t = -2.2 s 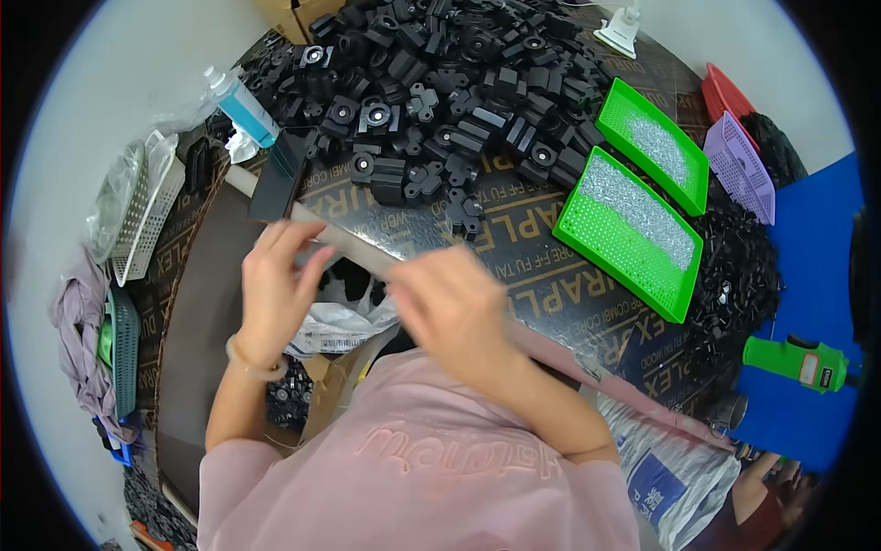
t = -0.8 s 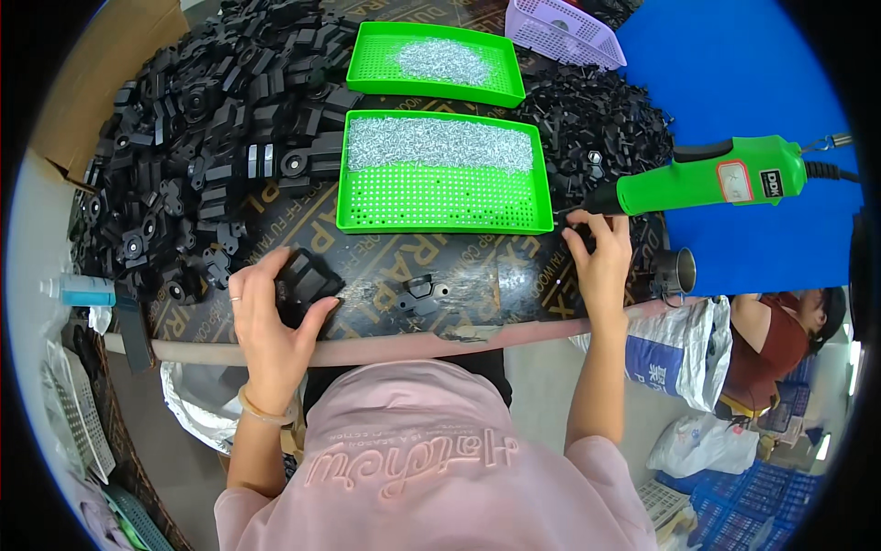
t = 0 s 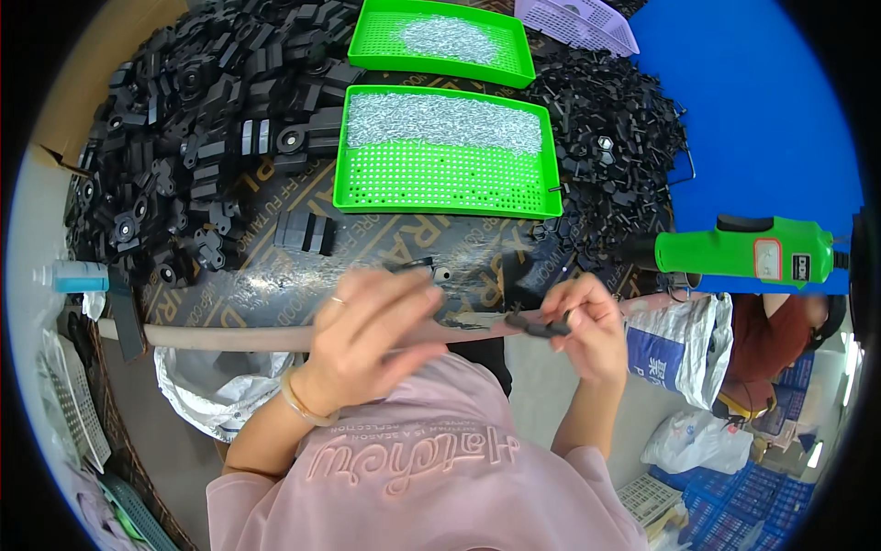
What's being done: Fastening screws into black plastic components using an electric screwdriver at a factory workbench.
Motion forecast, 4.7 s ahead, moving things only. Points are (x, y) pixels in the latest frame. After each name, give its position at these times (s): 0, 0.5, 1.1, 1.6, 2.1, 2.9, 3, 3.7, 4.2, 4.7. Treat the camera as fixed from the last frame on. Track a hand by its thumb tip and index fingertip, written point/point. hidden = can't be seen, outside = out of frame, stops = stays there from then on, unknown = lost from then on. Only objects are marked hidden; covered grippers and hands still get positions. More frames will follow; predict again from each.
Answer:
black plastic housing: (420, 270) (420, 270) (412, 287) (422, 284) (424, 280) (435, 301) (429, 291) (369, 243) stops
black plastic housing: (304, 233) (304, 233) (304, 233) (304, 233) (304, 233) (304, 233) (304, 233) (336, 314) (401, 316) (406, 301)
black pronged plastic cap: (538, 326) (428, 352) (420, 285) (425, 288) (433, 277) (443, 293) (437, 287) (369, 237) stops
black pronged plastic cap: hidden hidden hidden hidden hidden hidden hidden (513, 278) (562, 273) (532, 285)
left hand: (436, 347)/(431, 291) (431, 368)/(429, 344) (406, 309)/(399, 257) (419, 307)/(422, 256) (423, 305)/(421, 275) (439, 339)/(439, 336) (414, 332)/(412, 319) (348, 329)/(329, 288) (367, 274)/(417, 285) (380, 283)/(411, 271)
right hand: (571, 311)/(566, 304) (465, 366)/(451, 331) (462, 286)/(453, 257) (460, 286)/(447, 265) (554, 269)/(565, 241) (452, 297)/(435, 270) (438, 297)/(427, 258) (524, 267)/(530, 254) (556, 261)/(566, 261) (545, 295)/(546, 278)

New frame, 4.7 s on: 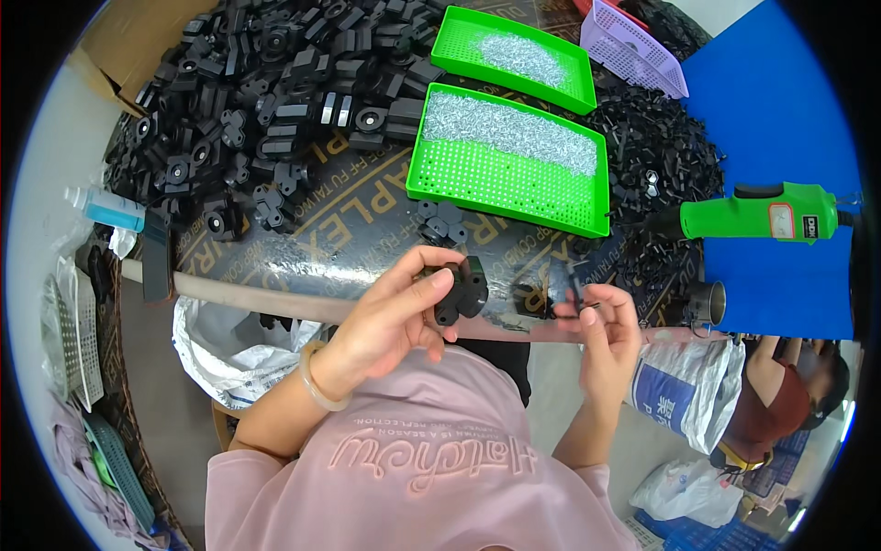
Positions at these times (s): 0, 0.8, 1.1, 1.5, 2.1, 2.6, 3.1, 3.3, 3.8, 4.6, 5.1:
black plastic housing: (460, 289) (481, 290) (480, 297) (472, 310) (482, 345) (477, 333) (485, 343) (474, 348) (385, 257) (394, 255) (394, 255)
black plastic housing: (282, 141) (282, 141) (282, 141) (282, 141) (282, 141) (282, 141) (282, 141) (282, 141) (282, 141) (280, 146) (423, 267)
black pronged plastic cap: (573, 296) (514, 315) (513, 316) (529, 321) (503, 358) (503, 339) (502, 341) (494, 348) (388, 253) stops
black pronged plastic cap: hidden hidden hidden hidden hidden hidden hidden hidden (633, 299) (582, 306) (531, 313)
left hand: (440, 267)/(466, 263) (476, 312)/(478, 249) (480, 320)/(483, 256) (464, 294)/(480, 266) (489, 306)/(507, 323) (496, 345)/(495, 314) (479, 373)/(499, 303) (463, 370)/(480, 295) (381, 282)/(376, 251) (295, 152)/(260, 99) (422, 276)/(433, 217)
right hand: (584, 307)/(586, 291) (531, 321)/(524, 310) (529, 316)/(519, 312) (557, 313)/(539, 313) (510, 349)/(513, 335) (503, 343)/(515, 328) (489, 374)/(505, 316) (477, 374)/(488, 317) (617, 289)/(634, 280) (630, 308)/(634, 310) (553, 323)/(544, 307)

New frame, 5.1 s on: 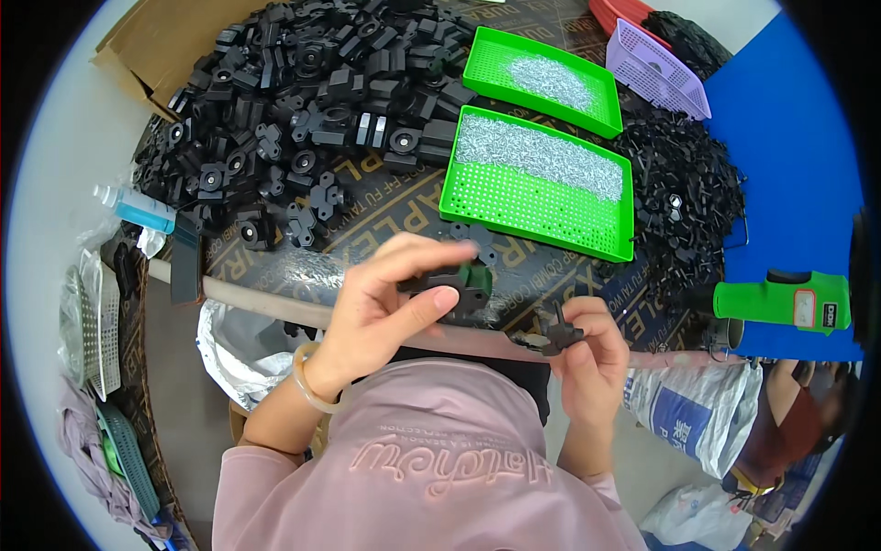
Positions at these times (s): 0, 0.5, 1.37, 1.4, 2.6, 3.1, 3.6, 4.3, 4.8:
black plastic housing: (454, 288) (492, 324) (501, 353) (501, 353) (507, 337) (506, 347) (493, 336) (508, 330) (514, 331)
black pronged plastic cap: (555, 335) (550, 343) (524, 353) (523, 353) (572, 341) (553, 346) (553, 349) (527, 347) (526, 336)
left hand: (453, 297)/(465, 240) (487, 321)/(500, 279) (507, 383)/(522, 325) (507, 383)/(522, 324) (505, 360)/(527, 305) (505, 372)/(522, 329) (499, 350)/(509, 295) (488, 339)/(518, 287) (496, 358)/(527, 297)
right hand: (575, 345)/(567, 330) (574, 342)/(552, 329) (533, 341)/(519, 323) (534, 339)/(520, 321) (582, 323)/(555, 312) (573, 328)/(547, 317) (567, 346)/(564, 300) (532, 350)/(531, 326) (521, 354)/(535, 326)

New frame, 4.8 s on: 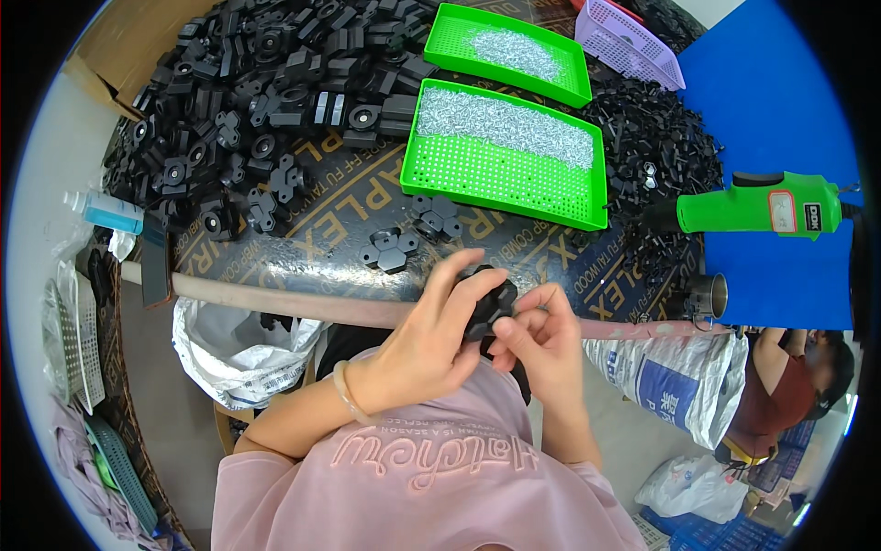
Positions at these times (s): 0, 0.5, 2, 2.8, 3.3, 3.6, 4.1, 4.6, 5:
black plastic housing: (483, 303) (494, 316) (414, 243) stops
black plastic housing: (286, 178) (286, 178) (277, 181) (447, 280) (467, 283) (483, 276) (495, 283) (489, 281) (483, 278)
black pronged plastic cap: (496, 307) (494, 308) (414, 238) stops
black pronged plastic cap: hidden hidden hidden (626, 310) (609, 292) (530, 339) (537, 317) (515, 314) (548, 313)
left hand: (470, 335)/(497, 268) (488, 350)/(476, 270) (288, 198)/(261, 169) (454, 322)/(442, 245) (465, 319)/(464, 242) (457, 275)/(481, 241) (458, 275)/(494, 255) (453, 273)/(486, 245) (460, 295)/(479, 240)
right hand: (495, 329)/(509, 299) (506, 345)/(516, 271) (534, 280)/(541, 269) (624, 305)/(627, 306) (605, 302)/(616, 280) (542, 339)/(549, 317) (555, 325)/(564, 292) (512, 314)/(532, 289) (538, 313)/(548, 287)

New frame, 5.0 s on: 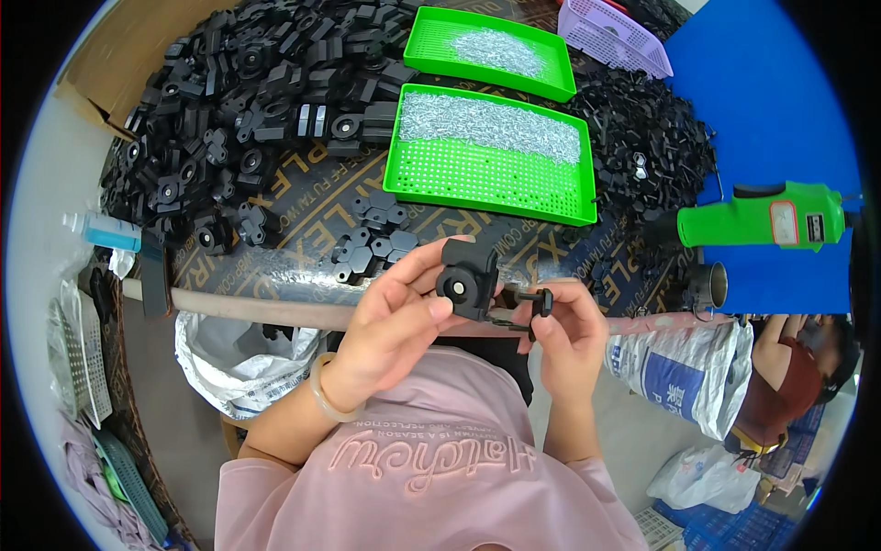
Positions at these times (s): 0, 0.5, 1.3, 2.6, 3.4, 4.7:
black plastic housing: (467, 280) (477, 292) (477, 299) (427, 224) stops
black plastic housing: (253, 223) (253, 223) (253, 223) (256, 226) (483, 300) hidden
black pronged plastic cap: (538, 311) (525, 300) (502, 301) (427, 219) stops
black pronged plastic cap: hidden hidden hidden (589, 280) (511, 314) hidden
left hand: (443, 299)/(463, 242) (459, 321)/(463, 251) (470, 329)/(465, 257) (277, 236)/(234, 207) (485, 328)/(481, 254) (489, 310)/(525, 265)
right hand: (527, 312)/(537, 285) (515, 298)/(520, 286) (497, 300)/(499, 286) (604, 289)/(599, 277) (530, 309)/(513, 311) (473, 308)/(485, 299)

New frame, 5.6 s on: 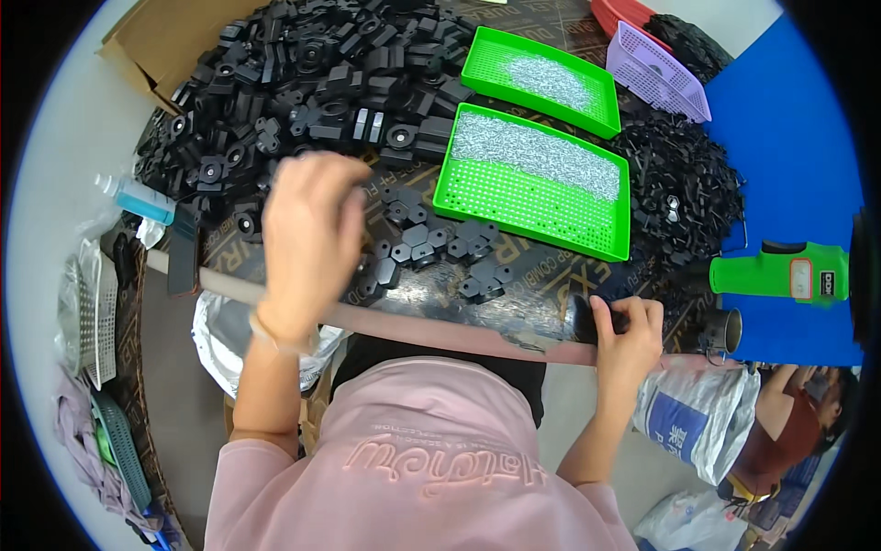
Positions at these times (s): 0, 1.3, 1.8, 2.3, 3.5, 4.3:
black plastic housing: (420, 248) (420, 248) (420, 248) (420, 248) (420, 248) (393, 234)
black plastic housing: (329, 123) (491, 304) (493, 329) (516, 357) hidden hidden
black pronged plastic cap: (420, 242) (420, 242) (420, 242) (420, 242) (420, 242) (401, 232)
black pronged plastic cap: (610, 320) (585, 339) (567, 359) (553, 369) hidden hidden
left hand: (355, 199)/(365, 175) (491, 332)/(497, 263) (504, 380)/(515, 306) (502, 393)/(537, 323) (530, 327)/(551, 289) (479, 322)/(495, 223)
right hand: (595, 301)/(617, 308) (586, 354)/(597, 335) (575, 365)/(579, 337) (561, 370)/(569, 334) (540, 331)/(539, 325) (627, 271)/(648, 256)

